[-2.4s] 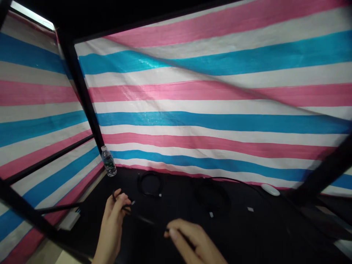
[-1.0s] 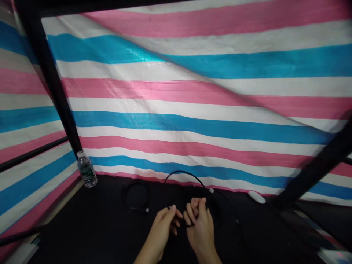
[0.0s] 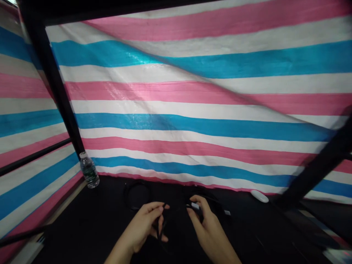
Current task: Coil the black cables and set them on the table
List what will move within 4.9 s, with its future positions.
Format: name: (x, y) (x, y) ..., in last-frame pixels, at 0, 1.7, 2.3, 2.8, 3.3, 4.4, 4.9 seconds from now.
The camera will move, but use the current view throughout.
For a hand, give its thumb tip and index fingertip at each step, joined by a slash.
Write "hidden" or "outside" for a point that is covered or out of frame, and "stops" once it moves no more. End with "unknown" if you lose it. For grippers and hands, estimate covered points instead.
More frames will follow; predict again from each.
black cable with silver plugs: (175, 219) (194, 185) (180, 226) (147, 254) (157, 257) outside outside
right hand: (188, 207)/(188, 201) (232, 170)/(225, 180) (209, 192)/(208, 203) (173, 223)/(176, 232) (176, 223)/(179, 231) (174, 263)/outside (175, 234)/(179, 237)

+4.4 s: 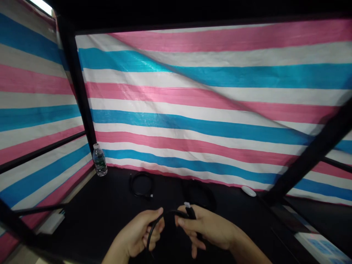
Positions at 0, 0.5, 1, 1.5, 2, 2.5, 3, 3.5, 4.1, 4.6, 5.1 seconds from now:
black cable with silver plugs: (169, 227) (174, 227) (175, 235) (175, 227) (174, 213) (168, 213) (171, 215) (171, 214) (170, 217) (155, 212) (143, 179)
left hand: (163, 206)/(159, 229) (166, 210)/(167, 220) (179, 221)/(171, 236) (169, 210)/(166, 233) (162, 206)/(161, 220) (157, 198)/(145, 213) (163, 206)/(149, 216) (159, 212)/(149, 210) (158, 214)/(158, 216) (142, 204)/(144, 212) (133, 180)/(135, 187)
right hand: (176, 221)/(179, 226) (176, 207)/(179, 212) (170, 230)/(175, 229) (173, 219)/(180, 223) (184, 197)/(191, 210) (181, 221)/(175, 210) (181, 212)/(180, 221) (185, 195)/(191, 213) (183, 202)/(186, 219) (169, 201)/(165, 202) (149, 171)/(151, 169)

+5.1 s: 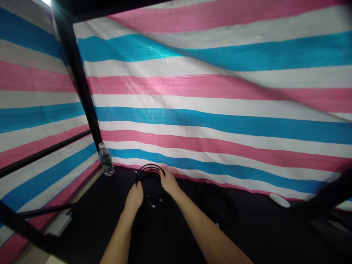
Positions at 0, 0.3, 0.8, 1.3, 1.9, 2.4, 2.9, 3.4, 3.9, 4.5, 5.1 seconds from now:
black cable with silver plugs: (217, 205) (217, 205) (217, 205) (217, 205) (220, 200) (248, 200) (272, 197) (239, 204) (187, 220) (189, 214) (188, 226)
left hand: (139, 182)/(142, 188) (142, 185)/(138, 193) (141, 186)/(131, 183) (161, 197)/(159, 191) (156, 196)/(154, 189) (155, 195)/(155, 188) (154, 194)/(154, 187) (161, 190)/(160, 184) (180, 201)/(192, 206) (177, 198)/(178, 211) (201, 237)/(198, 225)
right hand: (157, 172)/(159, 170) (158, 180)/(160, 175) (159, 181)/(161, 175) (207, 209)/(209, 204) (219, 206)/(216, 204) (263, 207)/(257, 205) (301, 222)/(295, 228) (256, 209)/(255, 216) (207, 206)/(199, 211) (205, 214)/(206, 204) (186, 257)/(181, 233)

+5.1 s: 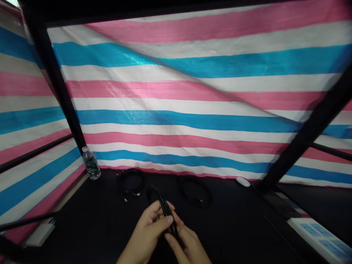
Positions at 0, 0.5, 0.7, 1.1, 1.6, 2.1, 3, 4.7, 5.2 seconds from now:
black cable with silver plugs: (164, 209) (162, 203) (159, 199) (165, 200) (163, 196) (150, 202) (159, 202) hidden hidden
left hand: (174, 216)/(174, 208) (133, 201)/(137, 211) (115, 199)/(117, 218) (150, 210)/(152, 215) (130, 197)/(131, 211) (101, 196)/(94, 219) (120, 187)/(112, 210) unknown
right hand: (167, 238)/(163, 221) (209, 208)/(203, 205) (212, 211)/(213, 218) (189, 215)/(179, 223) (210, 199)/(218, 219) unknown

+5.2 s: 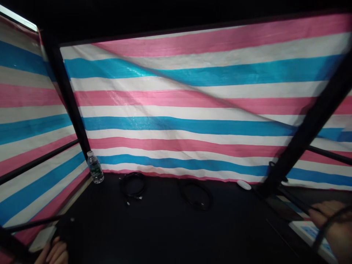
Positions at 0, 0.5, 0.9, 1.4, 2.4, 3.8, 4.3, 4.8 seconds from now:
black cable with silver plugs: hidden (261, 209) (240, 221) (178, 238) (163, 213) hidden hidden (160, 210)

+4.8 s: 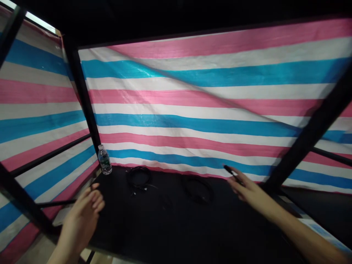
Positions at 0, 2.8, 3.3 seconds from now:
black cable with silver plugs: (165, 197) (170, 167) (177, 171)
left hand: (98, 192)/(96, 189) (105, 191)/(89, 199) (111, 171)/(107, 187)
right hand: (227, 177)/(225, 169) (225, 205)/(228, 210) (237, 212)/(239, 218)

